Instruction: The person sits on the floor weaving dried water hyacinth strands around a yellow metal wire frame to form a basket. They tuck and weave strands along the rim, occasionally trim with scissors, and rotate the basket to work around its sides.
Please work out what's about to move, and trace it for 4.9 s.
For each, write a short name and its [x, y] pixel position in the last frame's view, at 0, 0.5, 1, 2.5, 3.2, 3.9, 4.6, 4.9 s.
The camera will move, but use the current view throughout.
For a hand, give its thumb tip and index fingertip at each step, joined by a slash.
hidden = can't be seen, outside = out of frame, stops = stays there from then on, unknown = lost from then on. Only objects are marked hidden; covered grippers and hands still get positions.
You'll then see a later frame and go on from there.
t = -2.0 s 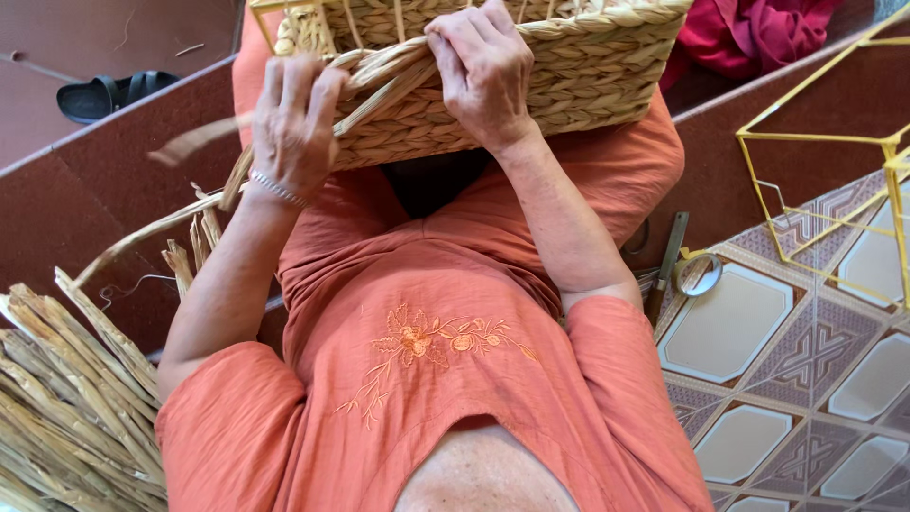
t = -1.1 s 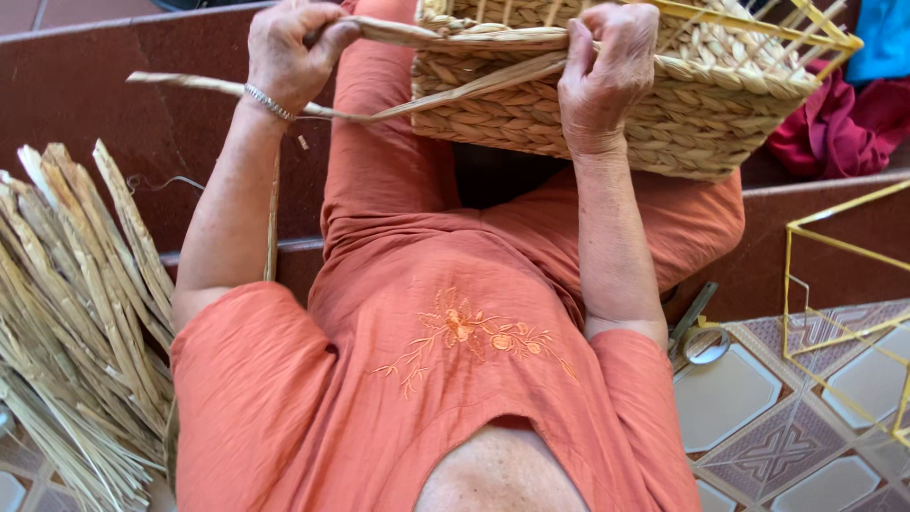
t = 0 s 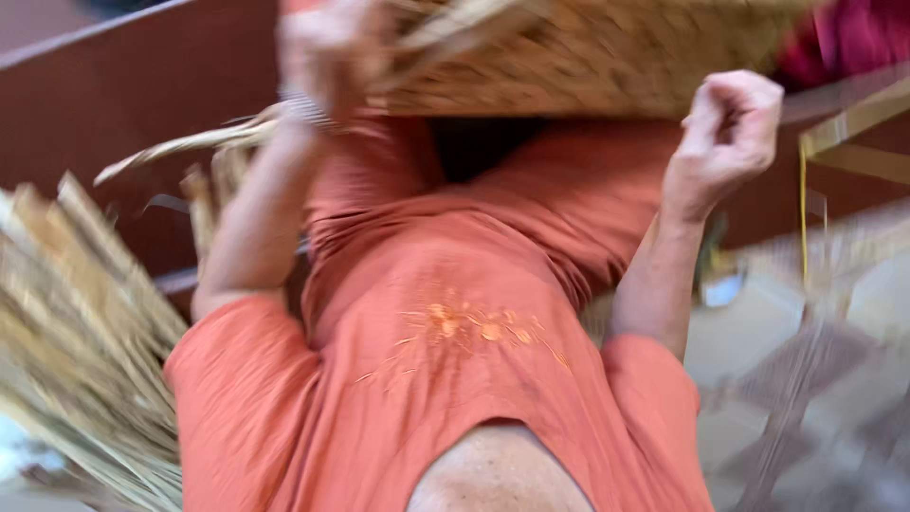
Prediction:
woven basket with yellow wire frame: [583, 50] [459, 74] [610, 53] outside outside [604, 22] [586, 27] [601, 8]
black metal scissors: [707, 250] [707, 250] [692, 258] outside [315, 15] [733, 239] hidden hidden
dried water hyacinth weaving strands: [384, 71] [355, 86] [400, 87] [346, 93] [352, 89] [356, 85] [341, 91] [334, 94]
left hand: [368, 3]/outside [323, 11]/[316, 13] [382, 14]/[381, 10] [388, 19]/[379, 24] [310, 4]/[311, 16] [431, 70]/[430, 50] [356, 133]/[341, 116] [303, 159]/[287, 156]
right hand: [713, 87]/[717, 87] [651, 252]/[667, 246] [685, 241]/[708, 233] [459, 85]/[438, 101] [459, 135]/[444, 106] [713, 238]/[747, 231] [700, 155]/[721, 141] [516, 40]/outside

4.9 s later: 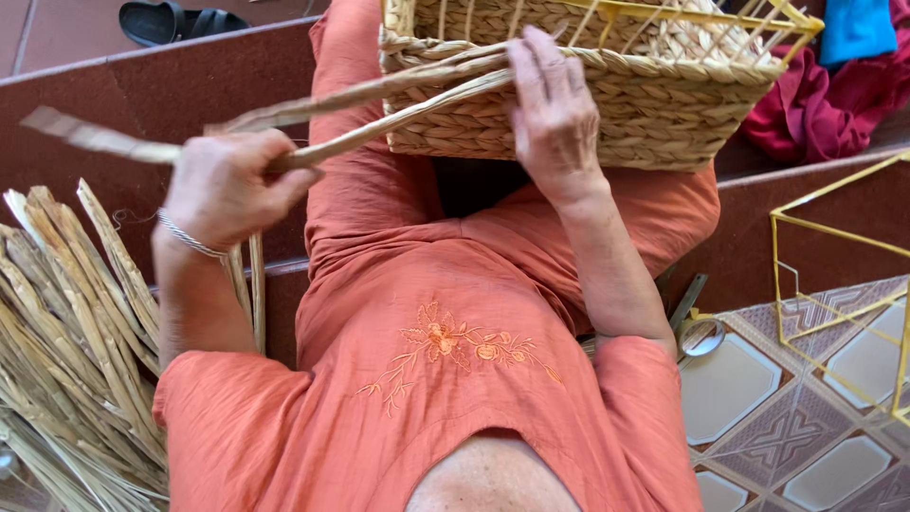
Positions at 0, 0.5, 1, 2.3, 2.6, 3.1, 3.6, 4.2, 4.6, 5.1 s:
woven basket with yellow wire frame: [583, 78] [591, 67] [598, 57] [611, 69] [606, 66] [609, 65] [605, 63] [609, 62] [603, 62] [601, 81]
dried water hyacinth weaving strands: [348, 121] [419, 55] [442, 44] [376, 66] [357, 70] [373, 37] [380, 66] [392, 73] [396, 89] [350, 94]
left hand: [312, 173]/[298, 169] [382, 155]/[396, 146] [510, 42]/[495, 50] [453, 138]/[436, 84] [420, 81]/[432, 68] [468, 46]/[470, 30] [482, 76]/[481, 62] [397, 47]/[391, 7] [386, 72]/[386, 78] [223, 54]/[191, 41]
right hand: [509, 94]/[507, 40] [528, 40]/[531, 36] [534, 29]/[532, 24] [517, 12]/[507, 14] [513, 68]/[499, 31] [518, 37]/[514, 27] [505, 23]/[503, 14] [487, 28]/[494, 30] [494, 16]/[504, 27] [487, 28]/[480, 32]

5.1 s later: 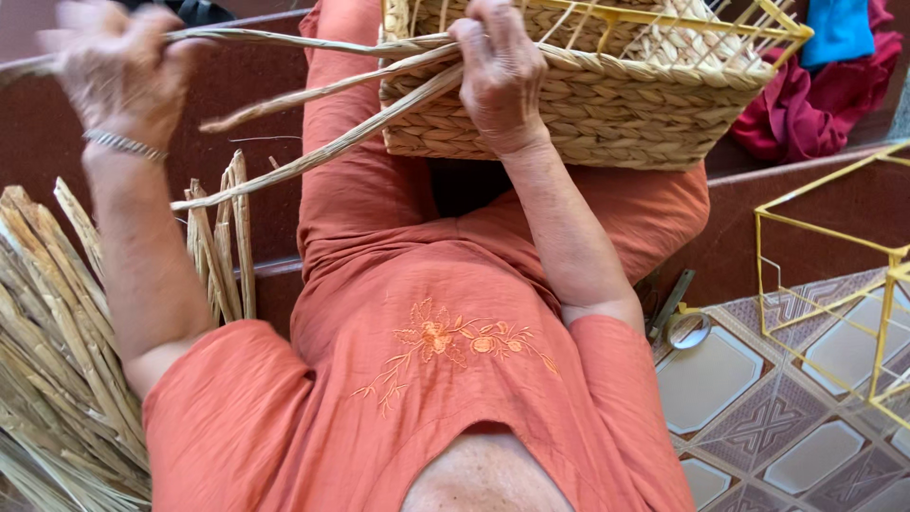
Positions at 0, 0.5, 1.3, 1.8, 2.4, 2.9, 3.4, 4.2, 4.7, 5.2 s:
woven basket with yellow wire frame: [583, 78] [586, 66] [592, 45] [590, 45] [579, 46] stops
dried water hyacinth weaving strands: [334, 92] [359, 88] [370, 42] [398, 36] [377, 54] [386, 66] [369, 64] [376, 109] [390, 93] [378, 79]
left hand: [202, 52]/[168, 40] [368, 174]/[371, 148] [435, 83]/[435, 56] [446, 54]/[432, 59] [349, 44]/outside [375, 56]/[383, 72] [382, 19]/[367, 24] [443, 73]/[435, 39] [430, 38]/[423, 35] [367, 37]/[350, 39]
right hand: [470, 26]/[463, 30] [463, 21]/[462, 21] [471, 30]/[465, 16] [471, 15]/[462, 8] [445, 30]/[440, 14] [444, 21]/[441, 16] [433, 29]/[435, 25] [444, 34]/[440, 29] [445, 30]/[443, 16] outside

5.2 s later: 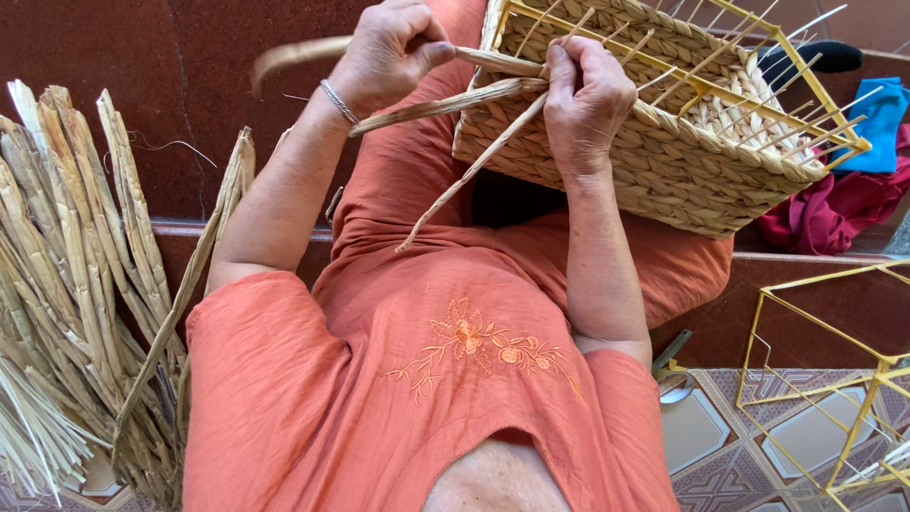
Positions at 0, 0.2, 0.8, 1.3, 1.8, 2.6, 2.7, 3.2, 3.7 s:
woven basket with yellow wire frame: [654, 114] [658, 116] [660, 116] [662, 104] [662, 110] [657, 120] [660, 133] [653, 141] [660, 114]
dried water hyacinth weaving strands: [455, 92] [464, 88] [438, 63] [441, 17] [437, 44] [447, 66] [458, 69] [435, 84] [456, 67]
left hand: [455, 51]/[438, 49] [448, 50]/[442, 45] [464, 61]/[473, 49] [535, 43]/[554, 5] [507, 106]/[517, 98] [463, 32]/[459, 32] [438, 37]/[436, 10] [419, 138]/[420, 130] [450, 42]/[447, 15]
right hand: [557, 43]/[558, 43] [558, 46]/[575, 40] [531, 82]/[529, 63] [552, 60]/[551, 49] [535, 46]/[541, 37] [541, 42]/[552, 36] [536, 44]/[558, 33] [517, 80]/[509, 52] [507, 97]/[526, 92]

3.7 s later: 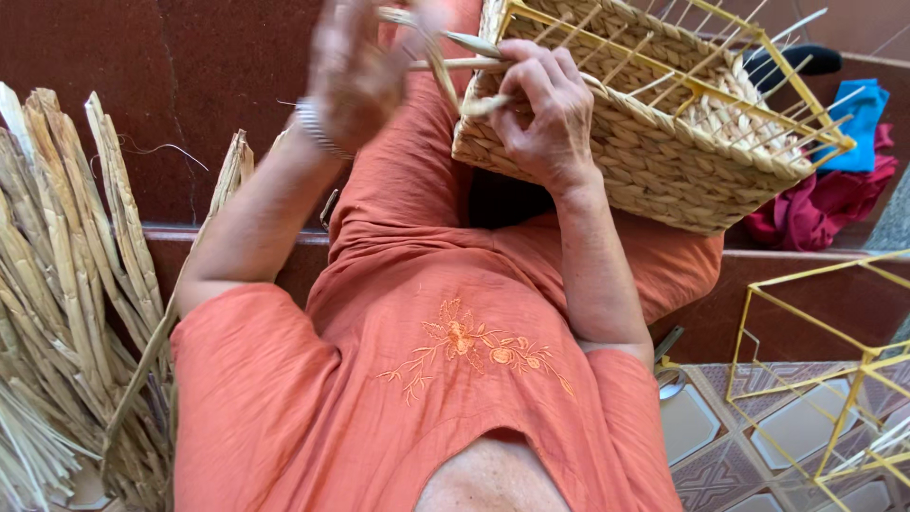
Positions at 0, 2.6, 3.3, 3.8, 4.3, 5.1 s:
woven basket with yellow wire frame: [647, 111] [639, 95] [638, 89] [638, 90] [641, 88] [676, 118]
dried water hyacinth weaving strands: [444, 64] [445, 55] [445, 60] [388, 26] [465, 5] [662, 113]
right hand: [495, 95]/[515, 89] [522, 34]/[521, 14] [515, 32]/[519, 28] [524, 38]/[521, 27] [502, 18]/[519, 35] [908, 147]/outside

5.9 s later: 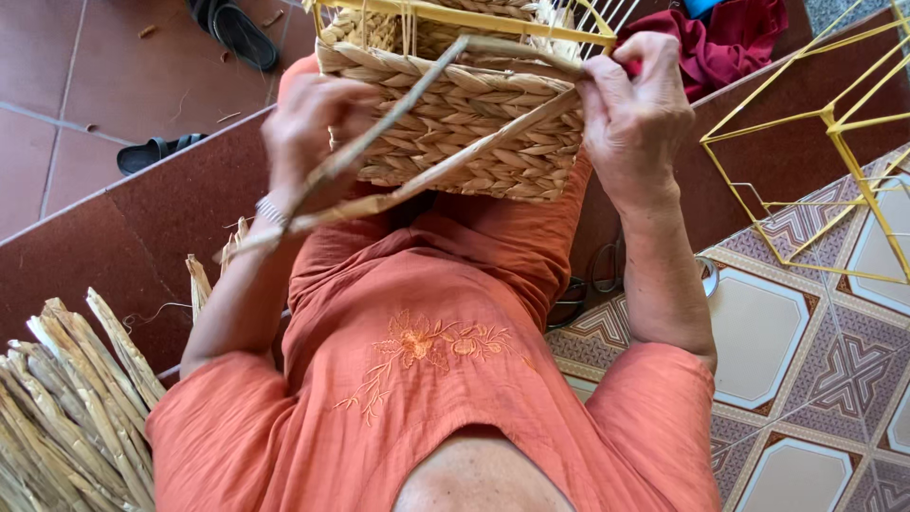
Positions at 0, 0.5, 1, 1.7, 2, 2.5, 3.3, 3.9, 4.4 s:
woven basket with yellow wire frame: [458, 92] [455, 81] [453, 84] [455, 89] [459, 86] [462, 88] [469, 88] [464, 68] [466, 76]
dried water hyacinth weaving strands: [455, 121] [463, 137] [485, 141] [475, 149] [468, 118] [477, 112] [475, 123] [503, 110] [495, 128]
left hand: [373, 105]/[364, 90] [556, 54]/[555, 56] [566, 108]/[563, 90] [461, 100]/[464, 88] [447, 106]/[484, 85] [458, 215]/[483, 181] [433, 69]/[418, 31] [522, 152]/[553, 105] [524, 27]/[537, 27]
right hand: [579, 73]/[589, 67] [587, 49]/[594, 47] [589, 44]/[594, 41] [576, 56]/[578, 57] [580, 50]/[592, 27] [577, 50]/[559, 47] [539, 120]/[572, 121] [535, 114]/[571, 90] [521, 126]/[550, 101]

